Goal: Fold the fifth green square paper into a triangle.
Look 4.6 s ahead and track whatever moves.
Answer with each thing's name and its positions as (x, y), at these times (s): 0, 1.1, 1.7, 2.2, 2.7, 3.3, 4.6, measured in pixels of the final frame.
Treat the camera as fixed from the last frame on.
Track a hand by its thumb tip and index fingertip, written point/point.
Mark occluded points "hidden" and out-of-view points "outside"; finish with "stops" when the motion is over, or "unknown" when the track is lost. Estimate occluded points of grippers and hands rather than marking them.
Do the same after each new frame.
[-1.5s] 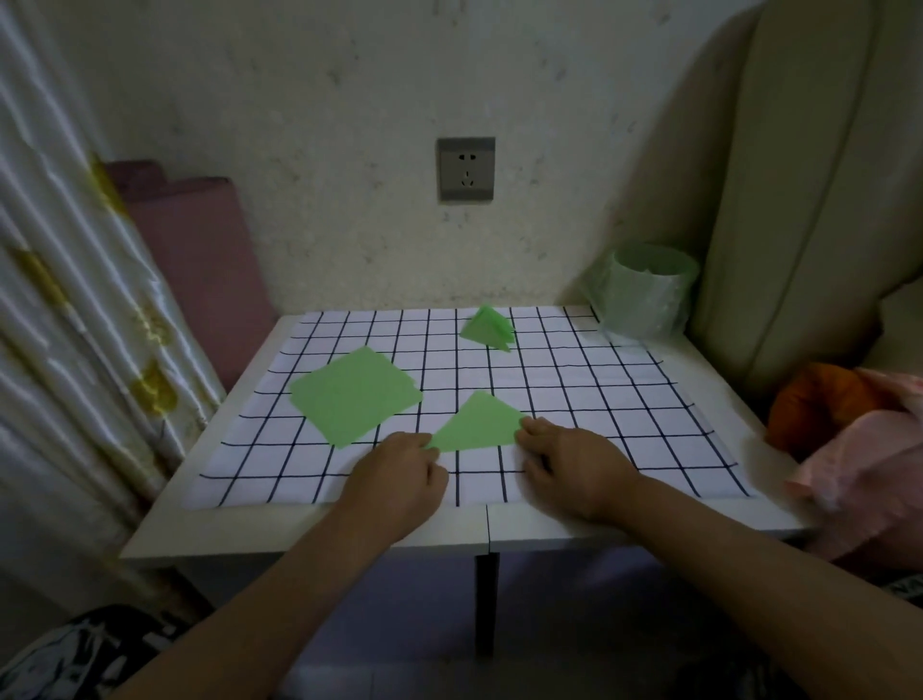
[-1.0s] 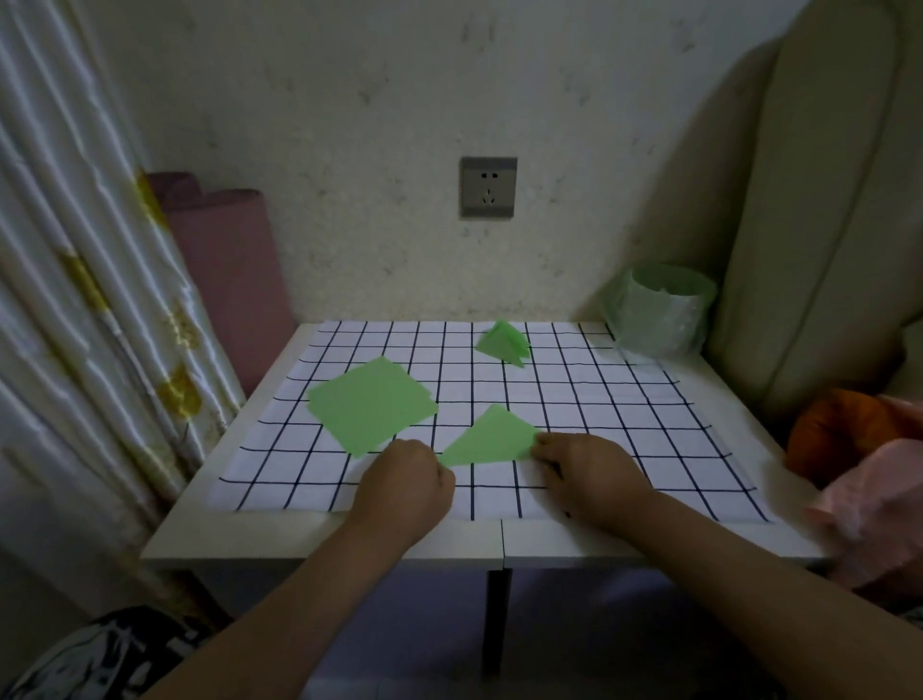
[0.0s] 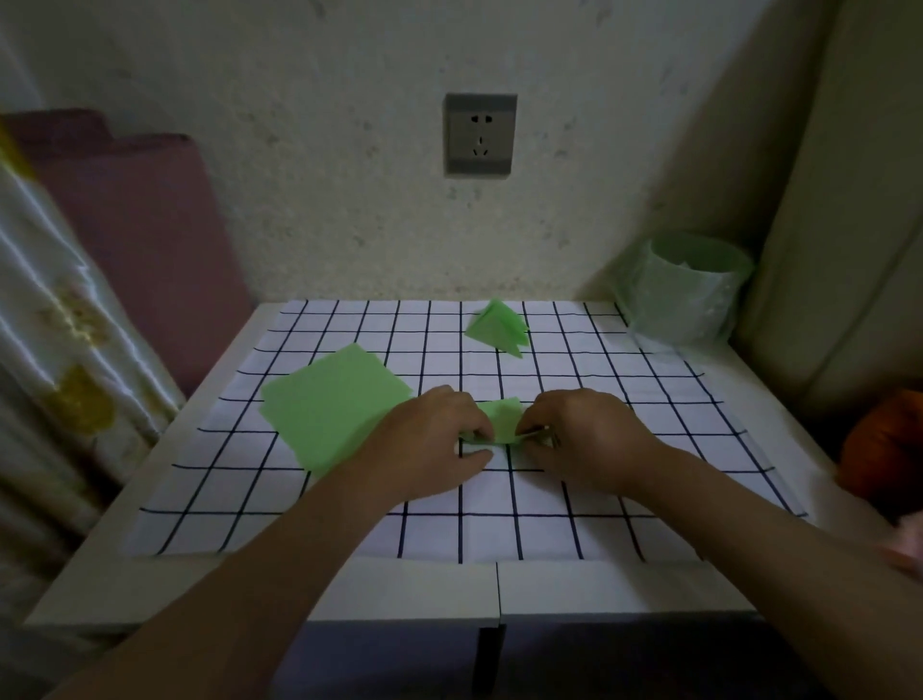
green paper sheet: (502, 420) (489, 405) (491, 384) (495, 399) (504, 420) (521, 456) (509, 471)
left hand: (491, 445)/(493, 432) (484, 394)/(472, 403) (481, 384)/(460, 341) (479, 379)/(471, 327) (477, 392)/(486, 369) (473, 441)/(493, 410) (473, 447)/(485, 439)
right hand: (525, 438)/(511, 430) (515, 398)/(514, 409) (514, 394)/(520, 380) (512, 395)/(514, 414) (519, 404)/(513, 407) (528, 431)/(521, 433) (505, 442)/(509, 448)

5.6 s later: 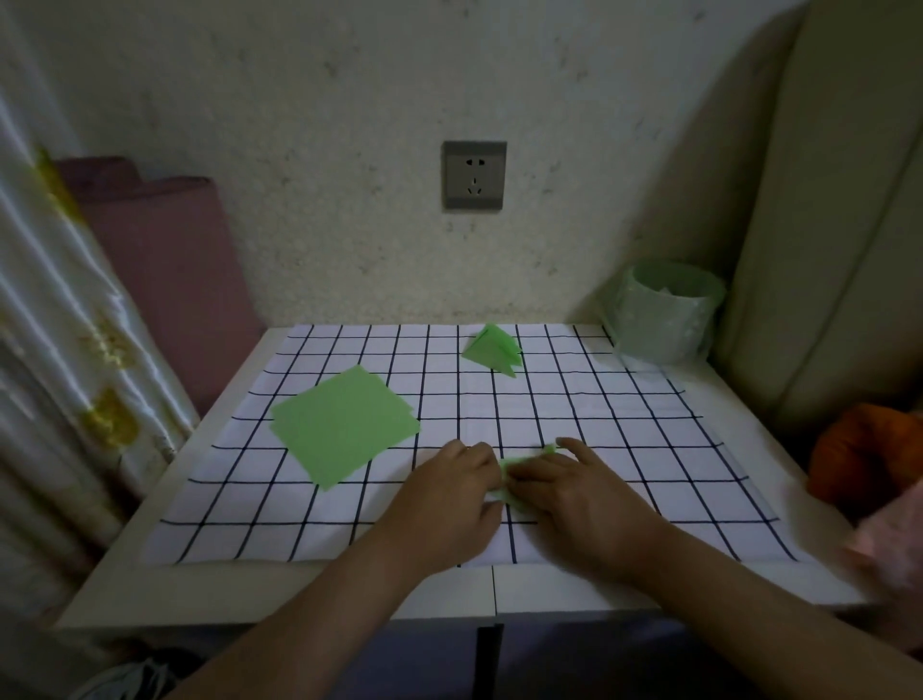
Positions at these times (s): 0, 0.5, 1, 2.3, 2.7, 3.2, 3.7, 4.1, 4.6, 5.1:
green paper sheet: (509, 478) (494, 477) (513, 475) (531, 472) (532, 475) (524, 476) (521, 480) (524, 476) (514, 450) (507, 417)
left hand: (503, 493)/(504, 481) (420, 469)/(422, 480) (494, 508)/(517, 495) (508, 525)/(535, 495) (527, 513)/(540, 477) (510, 532)/(535, 496) (512, 534)/(531, 507) (534, 503)/(534, 479) (503, 412)/(513, 410) (474, 417)/(484, 407)
right hand: (536, 511)/(511, 494) (537, 509)/(507, 491) (545, 502)/(505, 488) (567, 469)/(563, 463) (556, 487)/(539, 461) (558, 488)/(539, 483) (562, 492)/(548, 499) (543, 487)/(525, 453) (537, 420)/(532, 419) (554, 384)/(532, 350)

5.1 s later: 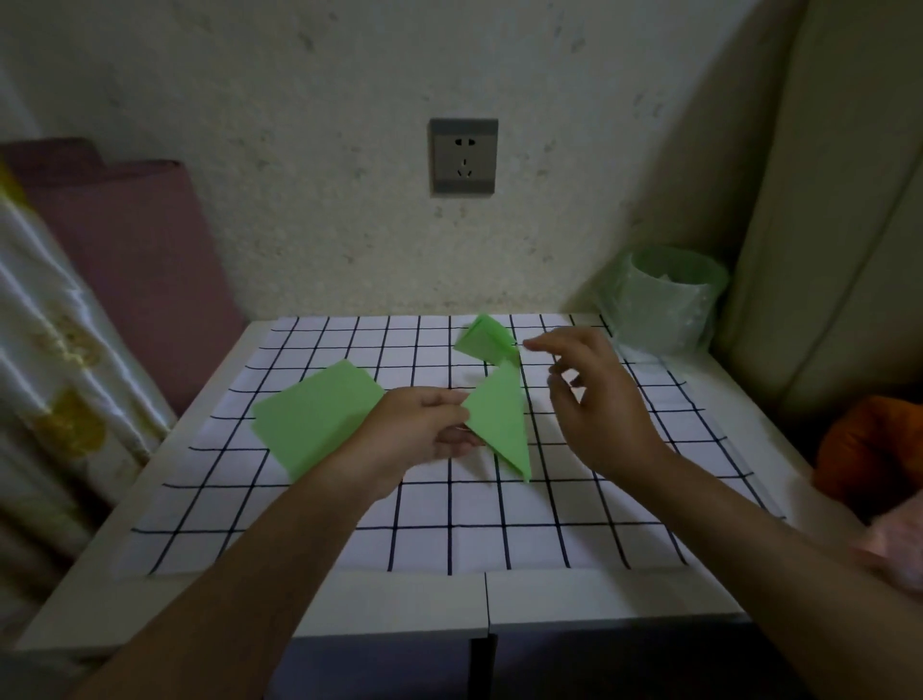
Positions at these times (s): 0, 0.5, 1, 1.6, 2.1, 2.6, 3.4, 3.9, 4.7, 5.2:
green paper sheet: (500, 414) (497, 391) (510, 393) (516, 403) (513, 402) (511, 404) (506, 421) (502, 433) (514, 426) (515, 416)
left hand: (465, 415)/(476, 404) (474, 412)/(491, 395) (497, 398)/(509, 395) (490, 406)/(499, 379) (485, 401)/(494, 375) (485, 400)/(496, 386) (483, 398)/(483, 397) (478, 411)/(478, 412) (493, 413)/(495, 422) (489, 418)/(493, 424)
right hand: (550, 379)/(526, 342) (504, 407)/(502, 404) (515, 390)/(516, 377) (531, 380)/(520, 373) (531, 385)/(527, 363) (530, 386)/(529, 367) (524, 413)/(518, 412) (521, 424)/(517, 433) (510, 402)/(508, 411) (516, 391)/(513, 396)

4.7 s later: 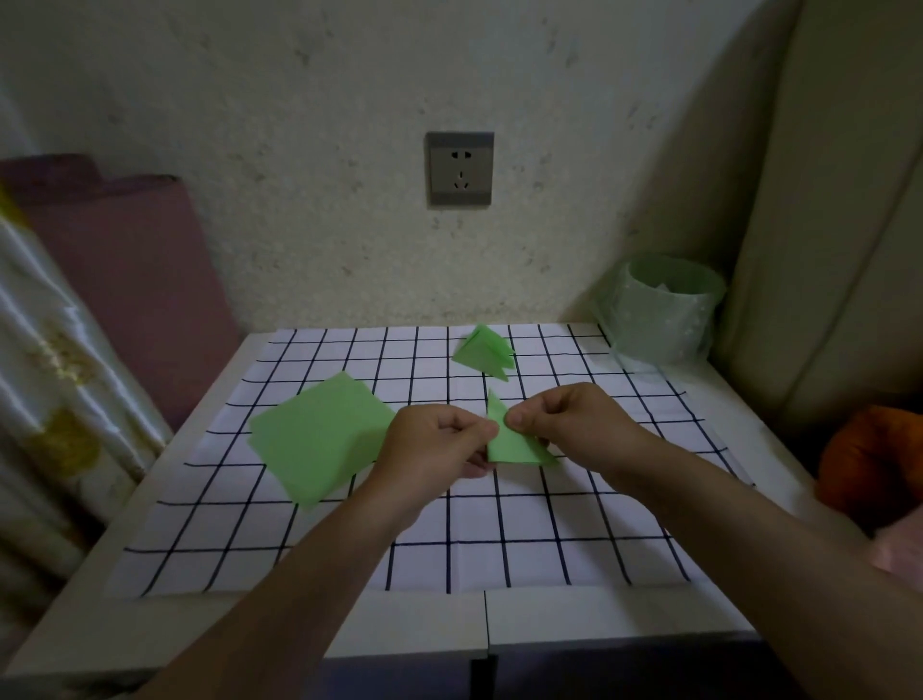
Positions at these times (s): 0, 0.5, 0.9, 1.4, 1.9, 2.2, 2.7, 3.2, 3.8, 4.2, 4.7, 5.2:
green paper sheet: (512, 440) (514, 429) (502, 424) (507, 452) (513, 487) (506, 488) (503, 482) (502, 482) (514, 475) (516, 479) (514, 479) (505, 467)
left hand: (491, 427)/(493, 436) (487, 432)/(491, 439) (480, 430)/(478, 438) (486, 451)/(480, 447) (477, 495)/(498, 493) (459, 506)/(505, 488) (448, 514)/(483, 495) (430, 526)/(466, 511) (481, 518)/(503, 506) (483, 513)/(508, 495) (504, 502)/(507, 483) (494, 457)/(496, 456)
right hand: (509, 416)/(506, 424) (514, 404)/(511, 410) (515, 417)/(516, 429) (528, 433)/(521, 444) (514, 456)/(503, 465) (510, 470)/(503, 467) (518, 528)/(503, 512) (519, 523)/(502, 511) (540, 516)/(524, 513) (543, 511)/(522, 509) (536, 504)/(527, 495) (505, 449)/(505, 459)

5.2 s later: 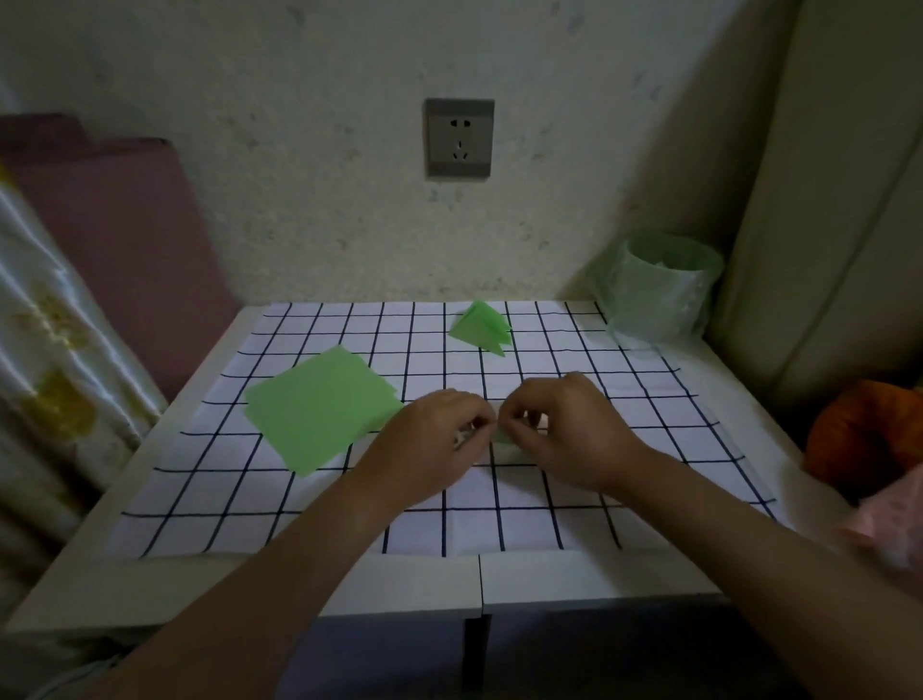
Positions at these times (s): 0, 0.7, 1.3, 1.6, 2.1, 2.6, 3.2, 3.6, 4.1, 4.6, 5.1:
green paper sheet: (500, 436) (499, 452) (457, 444) (493, 459) (471, 460) (492, 445) (500, 453) (480, 454) (481, 451) (489, 458) (499, 459)
left hand: (490, 426)/(492, 426) (469, 420)/(470, 436) (429, 417)/(426, 432) (469, 422)/(470, 437) (455, 424)/(454, 440) (450, 422)/(454, 441) (473, 441)/(477, 429) (469, 450)/(471, 441) (453, 473)/(480, 465) (444, 478)/(475, 469) (458, 472)/(476, 469)
right hand: (501, 419)/(500, 429) (490, 421)/(494, 437) (532, 395)/(524, 413) (492, 427)/(494, 440) (510, 421)/(512, 439) (488, 414)/(499, 429) (489, 426)/(491, 426) (485, 445)/(475, 402) (496, 473)/(477, 472) (516, 477)/(514, 486) (546, 476)/(538, 485)

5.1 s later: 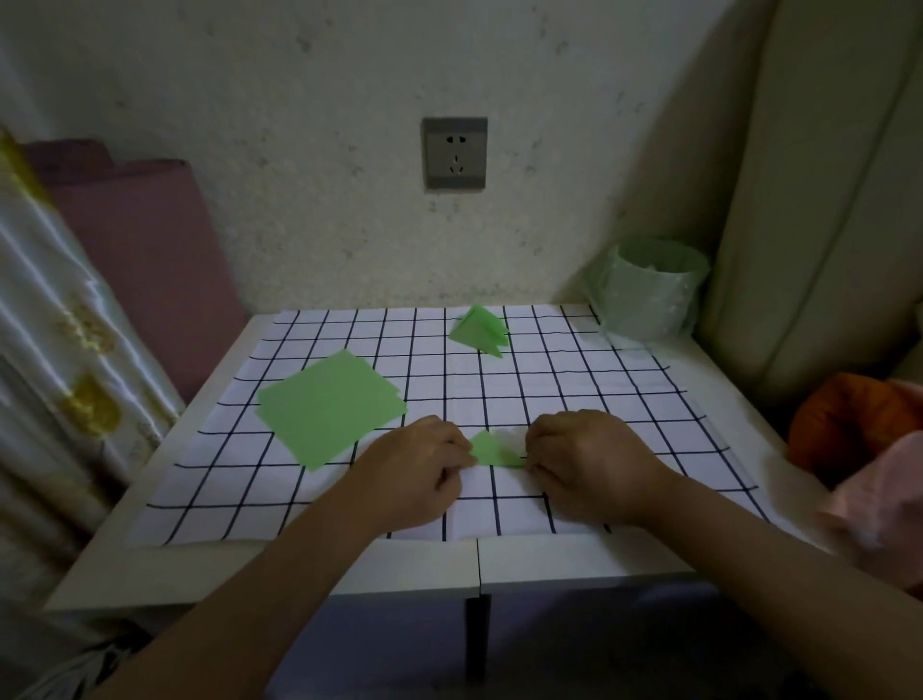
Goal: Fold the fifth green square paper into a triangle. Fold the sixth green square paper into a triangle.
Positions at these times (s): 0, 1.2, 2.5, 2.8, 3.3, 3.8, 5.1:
green paper sheet: (495, 450) (475, 332) stops
green paper sheet: (330, 407) (330, 407) (330, 407) (330, 407) (339, 415) (333, 402) (477, 422)
left hand: (457, 463)/(475, 461) (443, 357)/(438, 331) (447, 342)/(448, 335) (438, 363)/(440, 348) (364, 389)/(364, 365) (344, 444)/(343, 399) (475, 456)/(454, 465)
right hand: (540, 466)/(533, 474) (488, 347)/(488, 340) (483, 348)/(503, 341) (480, 348)/(501, 332) (394, 416)/(383, 373) (377, 438)/(370, 404) (503, 464)/(495, 445)

